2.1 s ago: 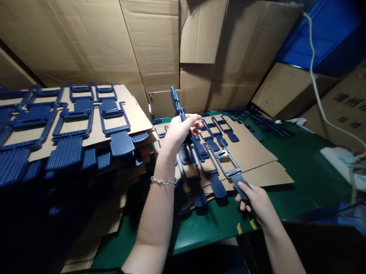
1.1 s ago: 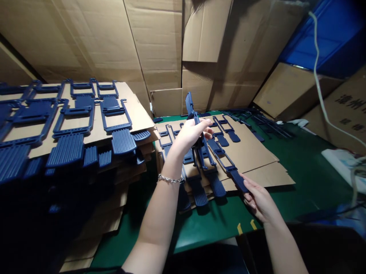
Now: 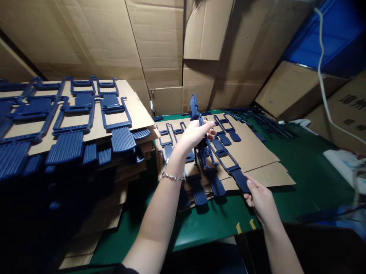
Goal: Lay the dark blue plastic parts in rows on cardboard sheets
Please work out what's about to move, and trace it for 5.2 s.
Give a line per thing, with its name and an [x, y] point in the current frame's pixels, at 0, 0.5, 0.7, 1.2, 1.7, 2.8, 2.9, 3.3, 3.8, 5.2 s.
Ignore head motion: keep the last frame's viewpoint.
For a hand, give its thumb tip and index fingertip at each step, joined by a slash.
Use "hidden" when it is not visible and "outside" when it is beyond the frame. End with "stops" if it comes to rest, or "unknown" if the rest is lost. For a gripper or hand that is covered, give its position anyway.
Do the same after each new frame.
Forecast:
dark blue plastic frame with ribbed paddle: [232, 167] [224, 162] [223, 163] [223, 163] [223, 163] [223, 163] [223, 163] [223, 163] [223, 163] [231, 162]
dark blue plastic frame with ribbed paddle: [202, 137] [203, 139] [206, 144] [231, 167] [240, 187] [244, 162] [244, 162] [246, 162] [241, 159] [241, 159]
dark blue plastic frame with ribbed paddle: [198, 131] [199, 132] [205, 141] [227, 164] [215, 146] [199, 132] [200, 132] [205, 132] [205, 132] [199, 130]
left hand: [215, 123]/[216, 128] [217, 124]/[216, 131] [224, 126]/[221, 146] [264, 168]/[242, 184] [236, 137]/[238, 156] [200, 109]/[214, 118] [203, 110]/[215, 119] [210, 112]/[221, 123] [211, 112]/[223, 123] [202, 109]/[214, 119]
right hand: [245, 179]/[242, 174] [232, 173]/[232, 169] [229, 168]/[234, 161] [246, 152]/[267, 130] [251, 162]/[257, 146] [249, 169]/[253, 160] [249, 170]/[254, 161] [252, 172]/[256, 160] [244, 166]/[250, 159] [236, 172]/[235, 167]

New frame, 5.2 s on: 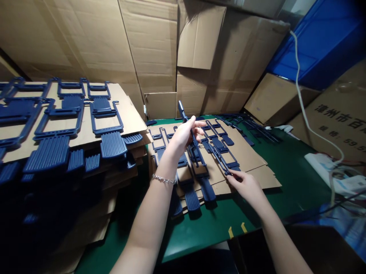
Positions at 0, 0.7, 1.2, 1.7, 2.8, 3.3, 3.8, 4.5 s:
dark blue plastic frame with ribbed paddle: [222, 167] [220, 170] [221, 170] [221, 170] [221, 170] [221, 170] [221, 170] [224, 177]
dark blue plastic frame with ribbed paddle: [231, 162] [231, 162] [231, 162] [231, 162] [231, 162] [231, 162] [231, 162] [240, 172]
dark blue plastic frame with ribbed paddle: [192, 135] [187, 135] [214, 152] [242, 164] [246, 161] [243, 164] [243, 164] [253, 173]
left hand: [194, 116]/[206, 125] [185, 110]/[203, 132] [220, 142]/[209, 164] [207, 132]/[206, 138] unknown
right hand: [228, 176]/[227, 172] [224, 178]/[223, 173] [230, 161]/[237, 145] [249, 171]/[250, 164] [252, 155]/[250, 155] [244, 147]/[251, 154] [250, 151]/[251, 154] [261, 159]/[262, 167]

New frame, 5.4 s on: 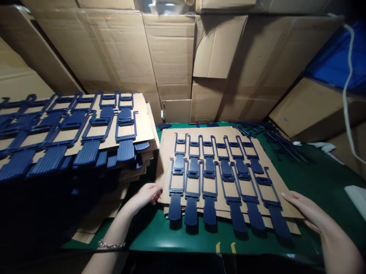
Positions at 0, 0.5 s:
dark blue plastic frame with ribbed paddle: [271, 202] [272, 195]
left hand: [166, 187]/[162, 193] [176, 183]/[175, 181]
right hand: [278, 199]/[278, 192] [281, 188]/[281, 183]

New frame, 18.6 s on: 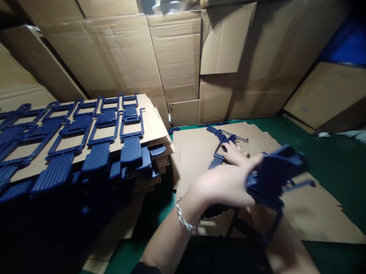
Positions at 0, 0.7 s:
bunch of dark blue plastic parts: [266, 186] [274, 233]
dark blue plastic frame with ribbed paddle: [220, 155] [215, 162]
left hand: [251, 198]/[264, 162] outside/[341, 225]
right hand: [227, 150]/[223, 146] [220, 153]/[220, 152]

